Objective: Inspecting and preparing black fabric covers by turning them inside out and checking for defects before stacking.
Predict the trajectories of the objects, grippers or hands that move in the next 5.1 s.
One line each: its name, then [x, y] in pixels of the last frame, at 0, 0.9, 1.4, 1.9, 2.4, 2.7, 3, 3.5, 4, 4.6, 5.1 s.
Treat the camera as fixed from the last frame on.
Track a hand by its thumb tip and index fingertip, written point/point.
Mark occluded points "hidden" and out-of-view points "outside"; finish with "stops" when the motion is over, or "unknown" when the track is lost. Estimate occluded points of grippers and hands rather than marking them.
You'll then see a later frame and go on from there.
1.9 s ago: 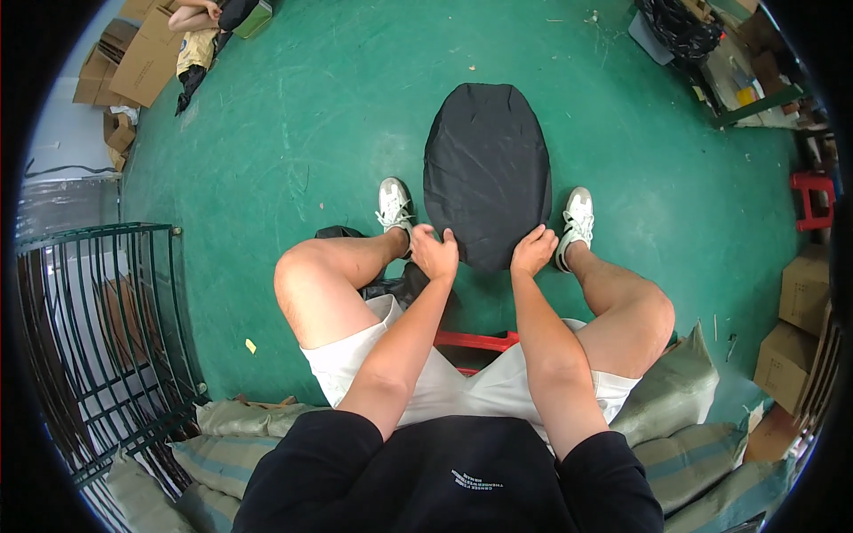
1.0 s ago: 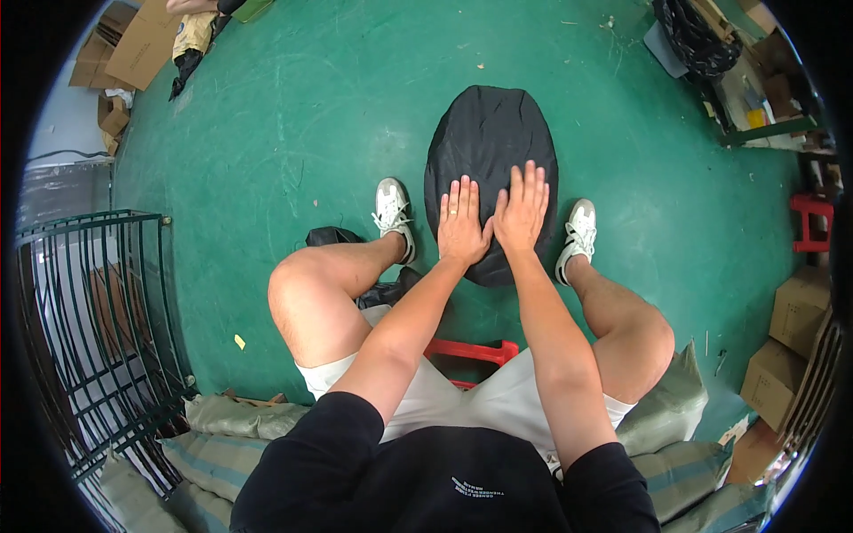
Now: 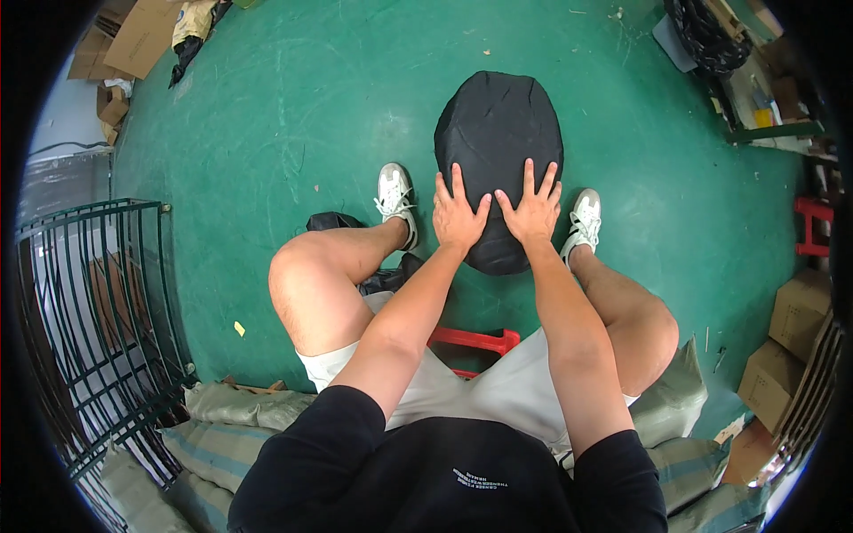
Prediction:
black fabric cover: hidden hidden hidden hidden hidden [326, 295] [327, 291] [299, 268] [239, 217] [629, 126] [538, 106]
left hand: [487, 197]/[453, 165] [477, 337]/[486, 300] [380, 282]/[372, 275] [384, 310]/[353, 295] [342, 289]/[333, 283] [348, 310]/[343, 311] [345, 300]/[341, 303] [297, 303]/[293, 311] [192, 199]/[195, 213] [581, 205]/[573, 199] [502, 32]/[509, 41]
right hand: [502, 193]/[533, 160] [540, 216]/[548, 175] [535, 223]/[543, 188] [533, 237]/[540, 204] [532, 237]/[540, 202] [529, 241]/[534, 206] [534, 240]/[539, 205] [500, 235]/[507, 204] [493, 223]/[499, 193] [661, 140]/[616, 101] [549, 145]/[551, 116]

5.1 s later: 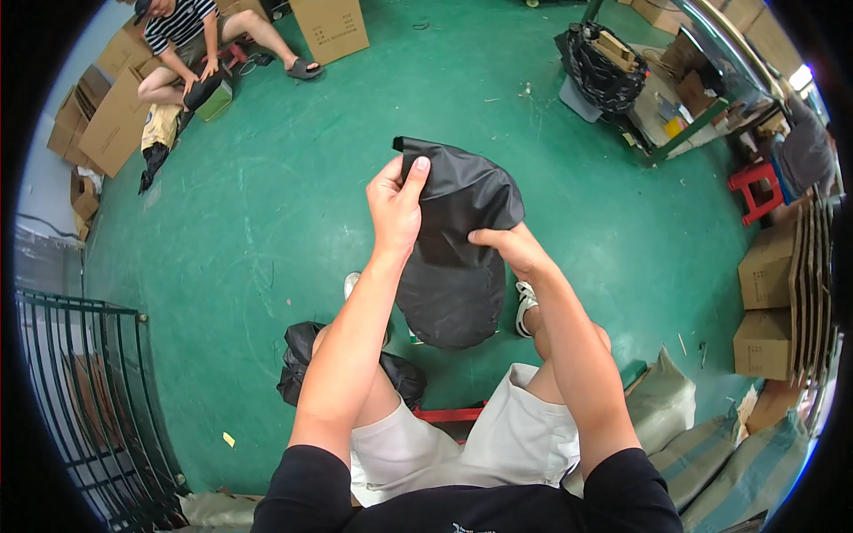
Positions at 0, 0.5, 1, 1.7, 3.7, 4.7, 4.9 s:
black fabric cover: [460, 207] [423, 200] [460, 184] [436, 248] [474, 223] [464, 217] [462, 221]
left hand: [424, 158]/[431, 162] [487, 252]/[483, 223] [392, 158]/[392, 164] [429, 170]/[464, 193] [431, 191]/[424, 183] [388, 159]/[406, 161] [377, 167]/[398, 174]
right hand: [474, 233]/[474, 209] [474, 209]/[468, 206] [567, 187]/[544, 175] [472, 232]/[468, 185] [532, 209]/[507, 187] [532, 199]/[519, 197] [557, 189]/[547, 178]

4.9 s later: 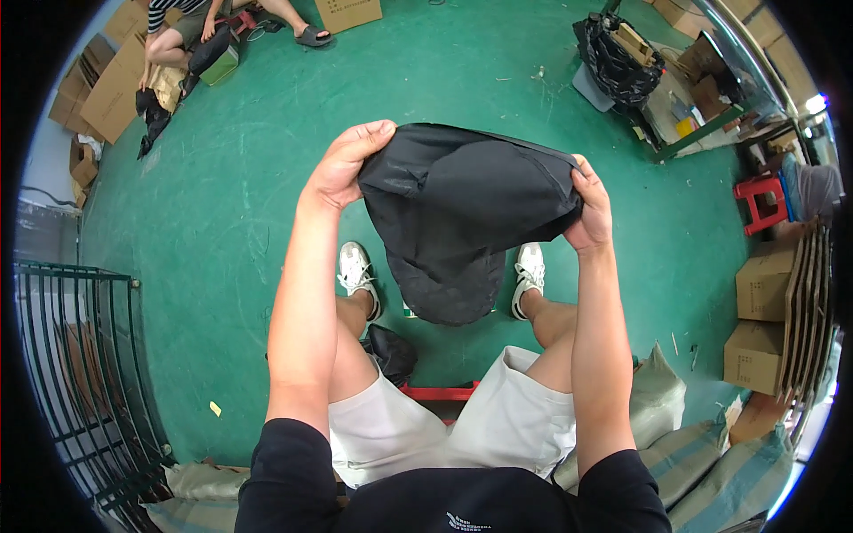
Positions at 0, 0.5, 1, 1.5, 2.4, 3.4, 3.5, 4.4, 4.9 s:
black fabric cover: [469, 191] [501, 210] [466, 178] [450, 187] [430, 225] [453, 185] [458, 193] [526, 166] [505, 173]
left hand: [384, 127]/[406, 137] [435, 198]/[448, 179] [346, 124]/[402, 110] [369, 140]/[390, 123] [402, 197]/[425, 179] [362, 147]/[381, 133] [362, 139]/[385, 126] [481, 186]/[469, 156] [440, 144]/[454, 144]
right hand: [570, 168]/[559, 156] [592, 165]/[569, 154] [585, 165]/[558, 151] [587, 177]/[534, 159] [467, 227]/[455, 204] [569, 159]/[504, 173] [592, 166]/[515, 165] [604, 168]/[565, 147] [597, 165]/[556, 149]

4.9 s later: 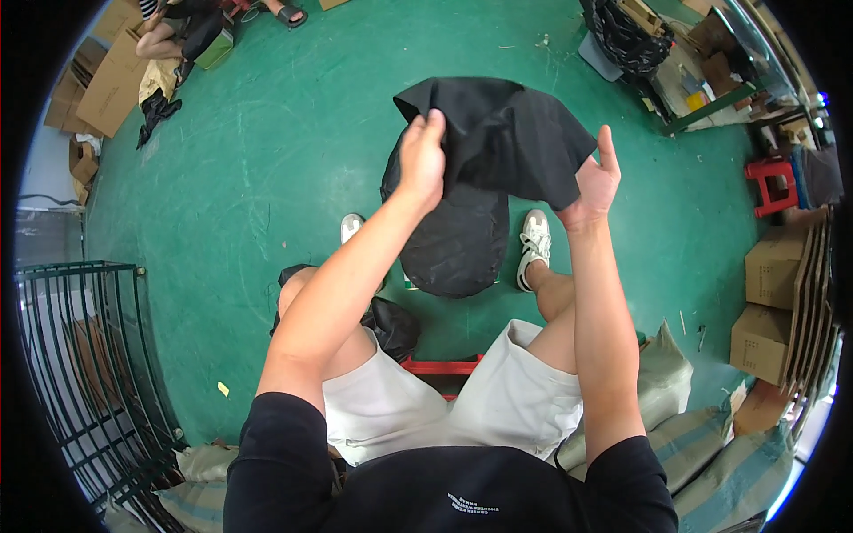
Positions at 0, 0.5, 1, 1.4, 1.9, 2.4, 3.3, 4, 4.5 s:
black fabric cover: [504, 137] [482, 141] [448, 68] [445, 185] [447, 200] [447, 203] [448, 203] [447, 195] [446, 204]
left hand: [434, 108]/[450, 108] [421, 112]/[425, 99] [388, 54]/[384, 37] [403, 207]/[397, 211] [404, 241]/[404, 255] [417, 255]/[408, 273] [415, 255]/[409, 263] [412, 249]/[397, 250] [415, 257]/[407, 258]
right hand: [603, 129]/[558, 112] [569, 127]/[560, 122] [535, 63]/[520, 58] [494, 194]/[498, 199] [501, 221]/[506, 236] [496, 243]/[499, 261] [491, 241]/[504, 245] [491, 241]/[510, 242] [494, 248]/[510, 245]

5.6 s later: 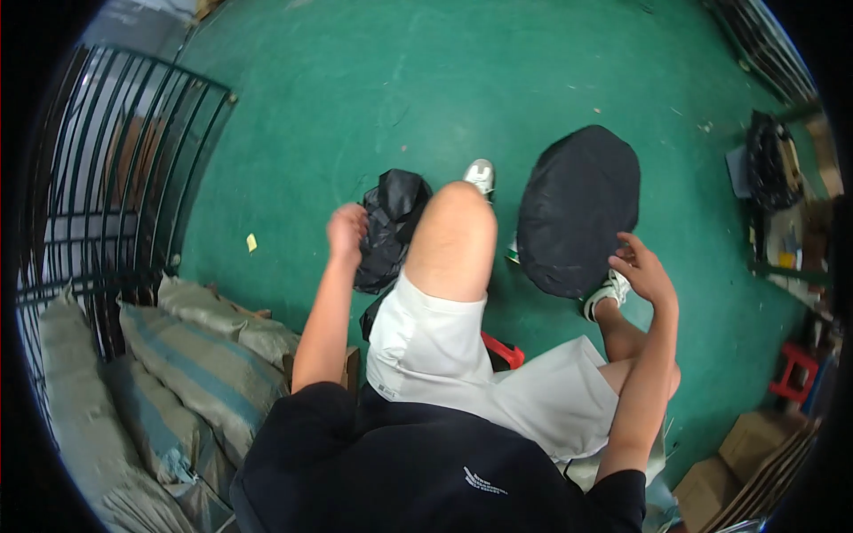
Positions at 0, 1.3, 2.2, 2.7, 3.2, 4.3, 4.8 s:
black fabric cover: hidden [479, 107] [672, 224] [648, 209] [631, 201] [641, 223] [646, 213]
left hand: [358, 210]/[363, 210] [466, 68]/[466, 63] [662, 199]/[663, 172] [649, 172]/[654, 182] [619, 127]/[654, 152] [625, 202]/[631, 156] [609, 135]/[630, 148]
right hand: [614, 260]/[622, 236] [604, 248]/[611, 226] [629, 244]/[627, 214] [679, 219]/[701, 198] [668, 201]/[665, 198] [704, 224]/[689, 203] [714, 234]/[705, 215]

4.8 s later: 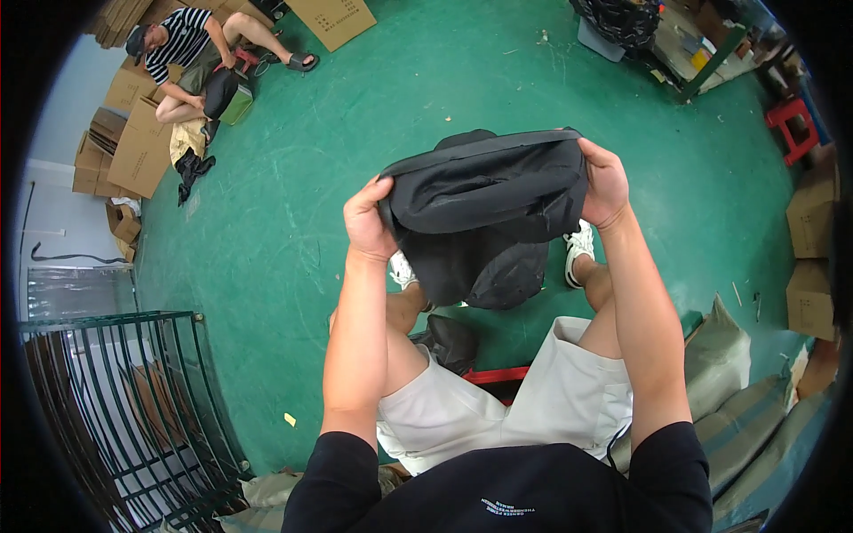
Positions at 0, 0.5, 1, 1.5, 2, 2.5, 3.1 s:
black fabric cover: [482, 200] [472, 201] [461, 186] [474, 176] [461, 168] [498, 177] [488, 165]
left hand: [391, 181]/[420, 168] [374, 163]/[410, 154] [365, 168]/[390, 146] [359, 179]/[384, 147] [349, 197]/[380, 147] [378, 156]/[408, 144] [433, 165]/[436, 153]
right hand: [574, 139]/[545, 137] [574, 141]/[537, 141] [607, 118]/[539, 107] [596, 127]/[594, 101] [578, 124]/[545, 120] [576, 132]/[555, 113] [561, 136]/[560, 116]

